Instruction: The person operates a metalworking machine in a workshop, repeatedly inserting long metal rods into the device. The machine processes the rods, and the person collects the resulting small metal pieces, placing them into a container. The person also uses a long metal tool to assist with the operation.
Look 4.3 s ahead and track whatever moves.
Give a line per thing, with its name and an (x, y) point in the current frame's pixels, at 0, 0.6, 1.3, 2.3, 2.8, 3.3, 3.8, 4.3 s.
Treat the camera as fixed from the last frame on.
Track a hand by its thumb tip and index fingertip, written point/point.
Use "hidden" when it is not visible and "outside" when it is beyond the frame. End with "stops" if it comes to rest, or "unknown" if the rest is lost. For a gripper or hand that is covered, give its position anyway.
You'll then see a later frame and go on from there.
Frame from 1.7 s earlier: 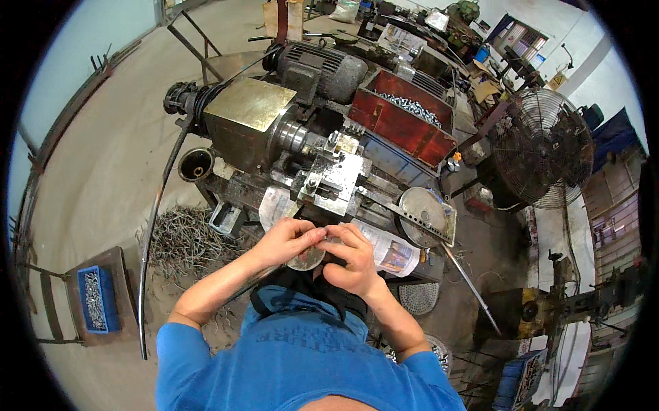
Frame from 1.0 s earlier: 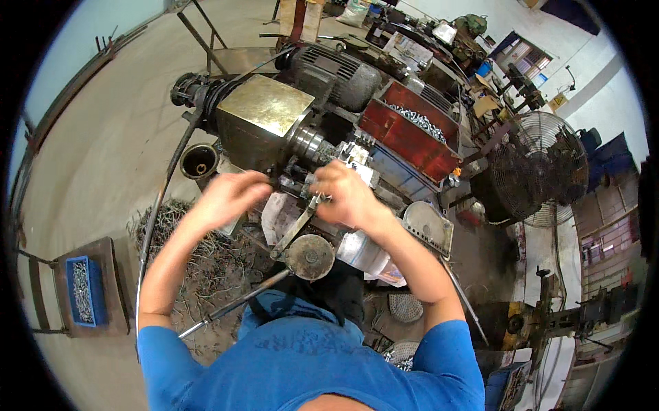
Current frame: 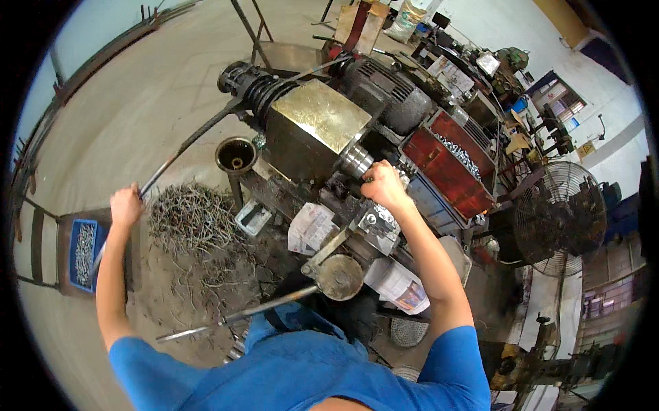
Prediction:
long dark clamping lever: (157, 177) (158, 163) (158, 163) (158, 163) (158, 163) (158, 163) (179, 178) (185, 181)
long shiny feed lever: (473, 333) (473, 333) (451, 340) (437, 350) (460, 340) stops
metal lathe tool carriage: (379, 221) (379, 221) (365, 201) (379, 204) (388, 211) stops
small metal workpiece: (370, 172) (368, 172) (368, 172) (368, 172) (368, 172) (368, 172) (357, 165) (424, 155)
left hand: (140, 199)/(138, 192) (226, 206)/(217, 196) (191, 227)/(187, 222) (216, 217)/(215, 212) (251, 219)/(239, 219) (227, 204)/(222, 196) (187, 195)/(168, 197) (194, 198)/(188, 201)
right hand: (367, 188)/(368, 182) (426, 259)/(428, 239) (445, 348)/(452, 346) (432, 359)/(447, 352) (424, 334)/(438, 325) (388, 215)/(395, 197) (354, 186)/(355, 180) (413, 178)/(421, 165)

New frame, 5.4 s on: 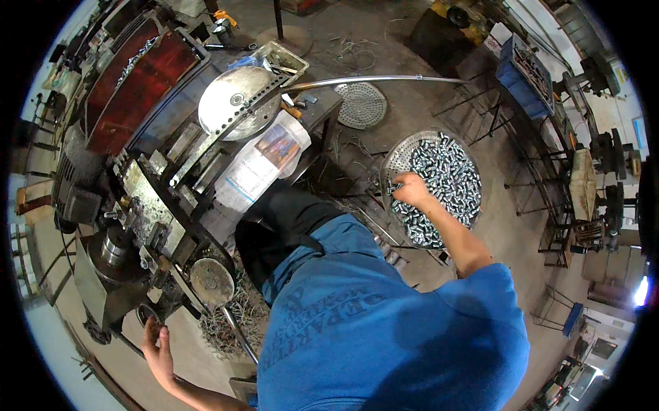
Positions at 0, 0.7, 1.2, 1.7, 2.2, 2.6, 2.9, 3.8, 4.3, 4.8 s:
long dark clamping lever: hidden hidden hidden hidden (169, 362) (195, 380) (190, 380) (167, 385) stops
long shiny feed lever: (376, 78) (376, 78) (376, 78) (376, 78) (376, 78) (376, 78) (376, 78) (376, 78) (388, 78) (384, 111)
small metal workpiece: (394, 185) (208, 254) (186, 276) (173, 273) (165, 254) (121, 230) (122, 225) (116, 238) stops
left hand: (162, 328)/(151, 318) (167, 295)/(176, 286) (185, 278)/(196, 282) (178, 287)/(185, 297) (183, 378)/(178, 380) (211, 376)/(215, 379) (212, 378)/(211, 381) (180, 366)/(178, 367) (197, 311)/(193, 311) (232, 340)/(232, 339)
right hand: (395, 193)/(394, 183) (238, 269)/(223, 263) (216, 290)/(214, 282) (213, 286)/(206, 278) (201, 266)/(179, 264) (142, 231)/(135, 225) (141, 227)/(137, 222) (147, 225)/(134, 223) (323, 105)/(311, 87) (392, 129)/(395, 120)

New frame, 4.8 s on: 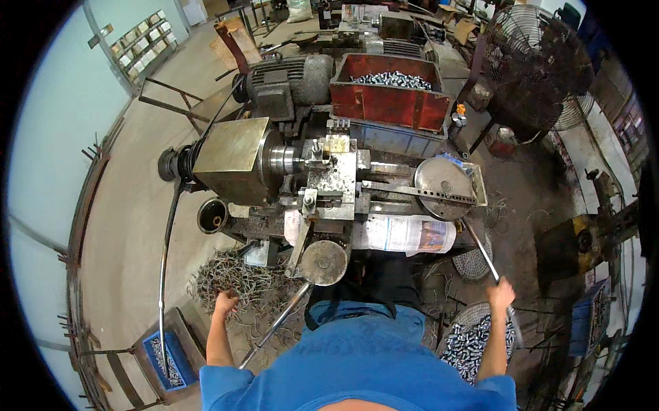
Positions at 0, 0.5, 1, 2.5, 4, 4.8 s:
long dark clamping lever: (165, 262) (165, 262) (165, 262) (190, 261) (182, 252) (181, 248)
long shiny feed lever: (494, 272) (460, 294) (512, 257) (513, 254) (517, 259) (517, 258)
metal lathe tool carriage: (335, 179) (331, 178) (335, 179) (342, 182) (327, 172) (351, 175)
left hand: (237, 297)/(237, 296) (247, 292)/(246, 288) (241, 259)/(236, 256) (202, 277)/(190, 282) (183, 269)/(177, 266) (184, 264)/(179, 269)
right hand: (493, 288)/(500, 283) (453, 311)/(461, 307) (509, 265)/(521, 250) (307, 174)/(307, 170) (500, 229)/(501, 227) (499, 232)/(504, 225)

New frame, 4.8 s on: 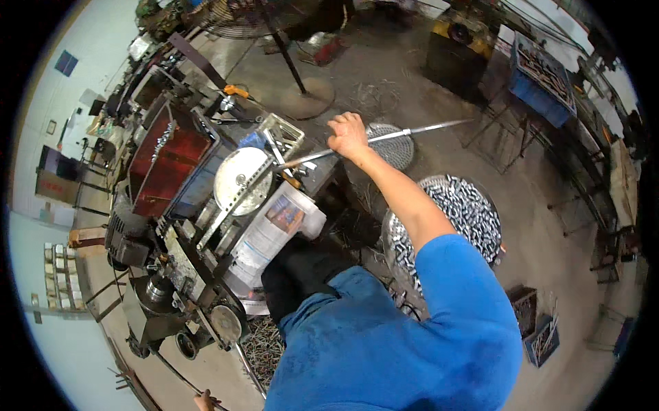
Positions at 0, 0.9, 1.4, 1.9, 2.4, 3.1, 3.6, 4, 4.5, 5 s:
long dark clamping lever: (191, 384) (180, 374) (183, 376) (185, 380) (186, 384) (185, 382) (187, 382) (192, 389) (199, 406) (199, 406)
small metal workpiece: hidden hidden hidden hidden hidden hidden (433, 192) (413, 196) (213, 305) (211, 315)
left hand: (205, 390)/(208, 395) (193, 375)/(193, 377) (190, 376)/(194, 380) (192, 379)/(195, 383) (194, 382)/(197, 385) (190, 380)/(193, 383) (195, 383)/(196, 386) (203, 390)/(196, 388) (195, 326)/(217, 323) (198, 337)/(216, 338)
right hand: (333, 142)/(332, 131) (464, 255)/(477, 237) (462, 250)/(477, 236) (440, 245)/(460, 228) (431, 252)/(445, 228) (434, 265)/(439, 240) (430, 202)/(432, 193) (414, 202)/(411, 194) (227, 326)/(206, 326) (223, 336)/(205, 339)

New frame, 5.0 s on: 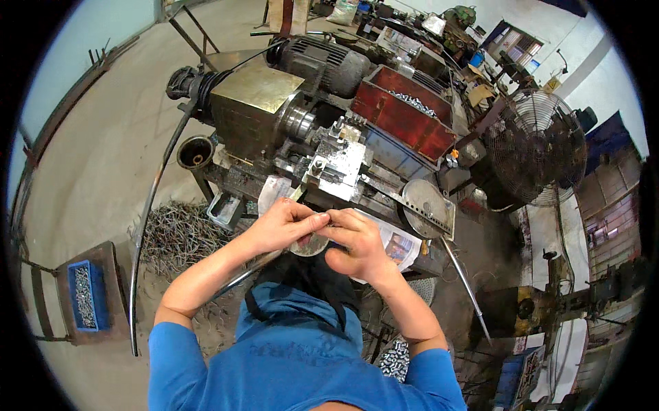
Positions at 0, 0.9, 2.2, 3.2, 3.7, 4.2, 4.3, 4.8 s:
long dark clamping lever: (147, 208) (149, 211) (135, 174) (135, 174) (135, 174) (135, 174) (135, 174) (156, 189)
long shiny feed lever: (468, 288) hidden (467, 286) (421, 310) (472, 280) stops
small metal workpiece: (328, 219) (318, 130) (315, 130) (315, 130) (315, 130) (315, 130) (315, 130) (307, 129)
left hand: (326, 219)/(314, 236) (156, 239)/(147, 228) (204, 207)/(205, 201) (188, 226)/(188, 222) (219, 206)/(208, 208) (209, 201)/(204, 196) (190, 181)/(186, 175) (159, 214)/(143, 216)
right hand: (333, 250)/(322, 228) (325, 145)/(318, 138) (459, 280)/(465, 265) (413, 330)/(421, 331) (460, 280)/(474, 267) (396, 199)/(398, 181) (361, 169)/(358, 151) (309, 145)/(312, 140)

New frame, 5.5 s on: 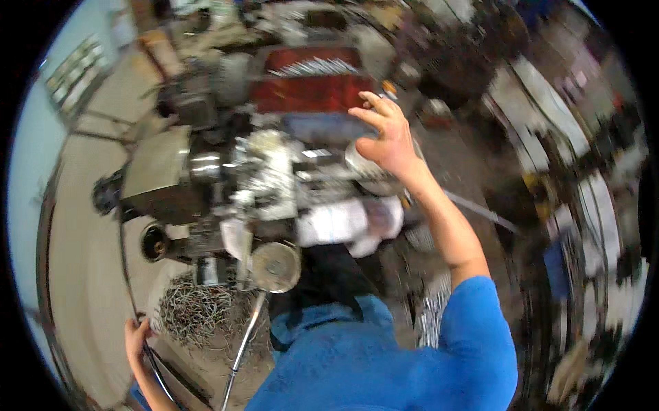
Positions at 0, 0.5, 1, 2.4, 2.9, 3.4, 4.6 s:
long dark clamping lever: (131, 298) (132, 289) (142, 300) (148, 325) (136, 312) (118, 311) (118, 311)
long shiny feed lever: (474, 208) (474, 208) (474, 208) (474, 208) (474, 208) (474, 208) (431, 257)
small metal workpiece: hidden (458, 286) (454, 264) (231, 158) (236, 158) (231, 160) (231, 160)
left hand: (147, 319)/(145, 319) (140, 299)/(144, 296) (143, 302)/(132, 291) (146, 326)/(135, 316) (143, 342)/(137, 334) (145, 302)/(139, 298) (186, 326)/(185, 323)
right hand: (366, 140)/(358, 111) (456, 294)/(458, 285) (448, 280)/(450, 264) (246, 171)/(236, 169) (244, 172)/(236, 167) (299, 170)/(283, 154) (431, 288)/(440, 284)

